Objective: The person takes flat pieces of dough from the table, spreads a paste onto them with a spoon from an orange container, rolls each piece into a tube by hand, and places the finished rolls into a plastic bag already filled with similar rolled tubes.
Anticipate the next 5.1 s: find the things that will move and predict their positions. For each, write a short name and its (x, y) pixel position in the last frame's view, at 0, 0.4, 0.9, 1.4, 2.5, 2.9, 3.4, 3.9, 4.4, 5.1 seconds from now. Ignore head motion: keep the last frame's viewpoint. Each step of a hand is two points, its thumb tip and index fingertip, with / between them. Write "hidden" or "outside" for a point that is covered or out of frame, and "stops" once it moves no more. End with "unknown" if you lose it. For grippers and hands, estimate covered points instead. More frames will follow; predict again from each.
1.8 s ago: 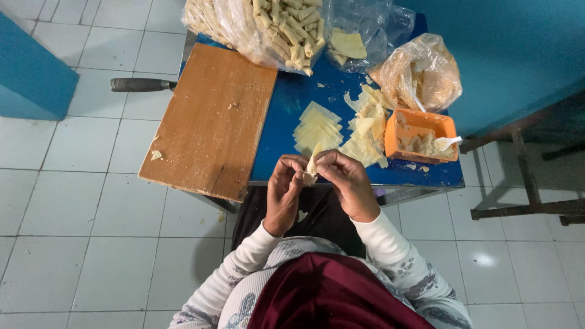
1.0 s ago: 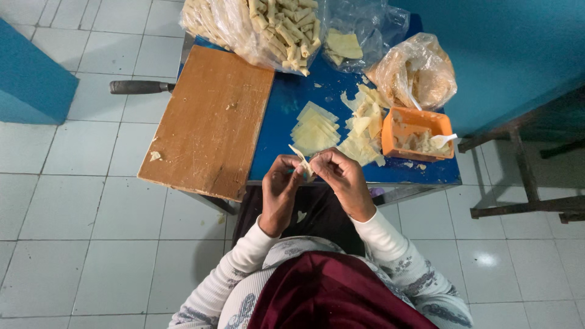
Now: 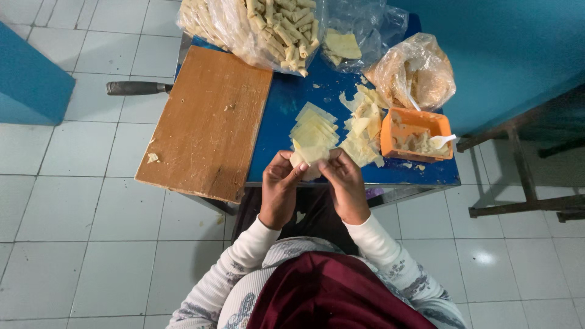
thin square dough sheet: (313, 154) (325, 147) (311, 140) hidden hidden hidden hidden hidden hidden hidden
thin square dough sheet: (307, 164) (294, 164) (262, 158) (309, 161) (320, 159) stops
left hand: (302, 163)/(300, 160) (279, 164)/(274, 168) (262, 162)/(255, 148) (303, 160)/(301, 145) (324, 177)/(320, 155) (324, 175)/(320, 155) (316, 176)/(311, 152) (314, 174)/(306, 147) (317, 175)/(307, 146) (321, 177)/(310, 148)
right hand: (322, 163)/(322, 160) (344, 141)/(343, 140) (313, 153)/(311, 146) (322, 153)/(323, 156) (413, 161)/(423, 144) (413, 152)/(422, 141) (379, 155)/(372, 135) (344, 152)/(323, 135) (341, 151)/(316, 131) (421, 154)/(423, 146)

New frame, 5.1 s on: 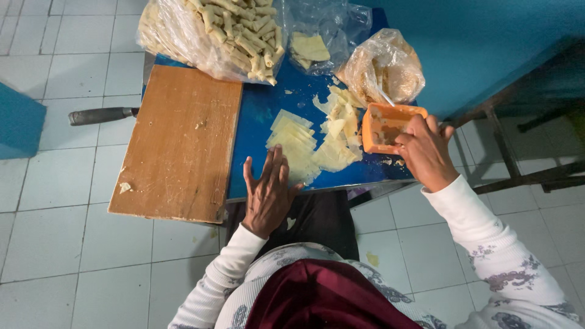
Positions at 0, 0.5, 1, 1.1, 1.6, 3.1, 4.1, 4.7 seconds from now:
white plastic filling spoon: (386, 96) (386, 96) (386, 96) (386, 96) (386, 96) (386, 96) (387, 84) (383, 82)
left hand: (300, 186)/(284, 160) (299, 185)/(284, 158) (294, 175)/(277, 147) (294, 175)/(276, 147) (293, 167)/(279, 146) (285, 168)/(276, 145) (285, 162)/(278, 144) (291, 174)/(280, 161)
right hand: (396, 152)/(397, 143) (391, 156)/(396, 133) (308, 153)/(290, 134) (311, 146)/(292, 126) (313, 142)/(283, 128) (314, 140)/(283, 129) (390, 92)/(390, 85) (389, 90)/(390, 87)

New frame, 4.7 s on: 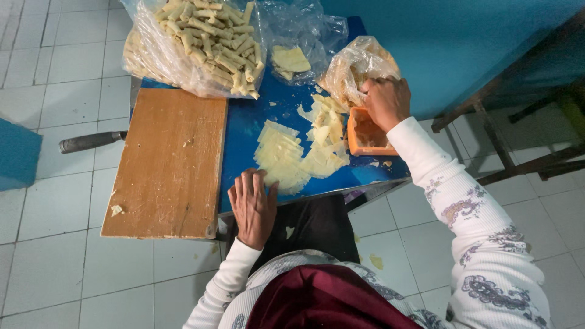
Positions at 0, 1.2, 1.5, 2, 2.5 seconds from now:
white plastic filling spoon: (362, 88) (372, 89) (373, 98) (298, 176) (301, 176)
left hand: (276, 184)/(264, 172) (279, 185)/(268, 180) (275, 185)/(270, 182) (271, 183)/(270, 186) (274, 184)/(270, 174)
right hand: (367, 94)/(367, 92) (384, 93)/(382, 89) (386, 107)/(384, 102) (316, 179)/(312, 174) (329, 174)/(323, 170)

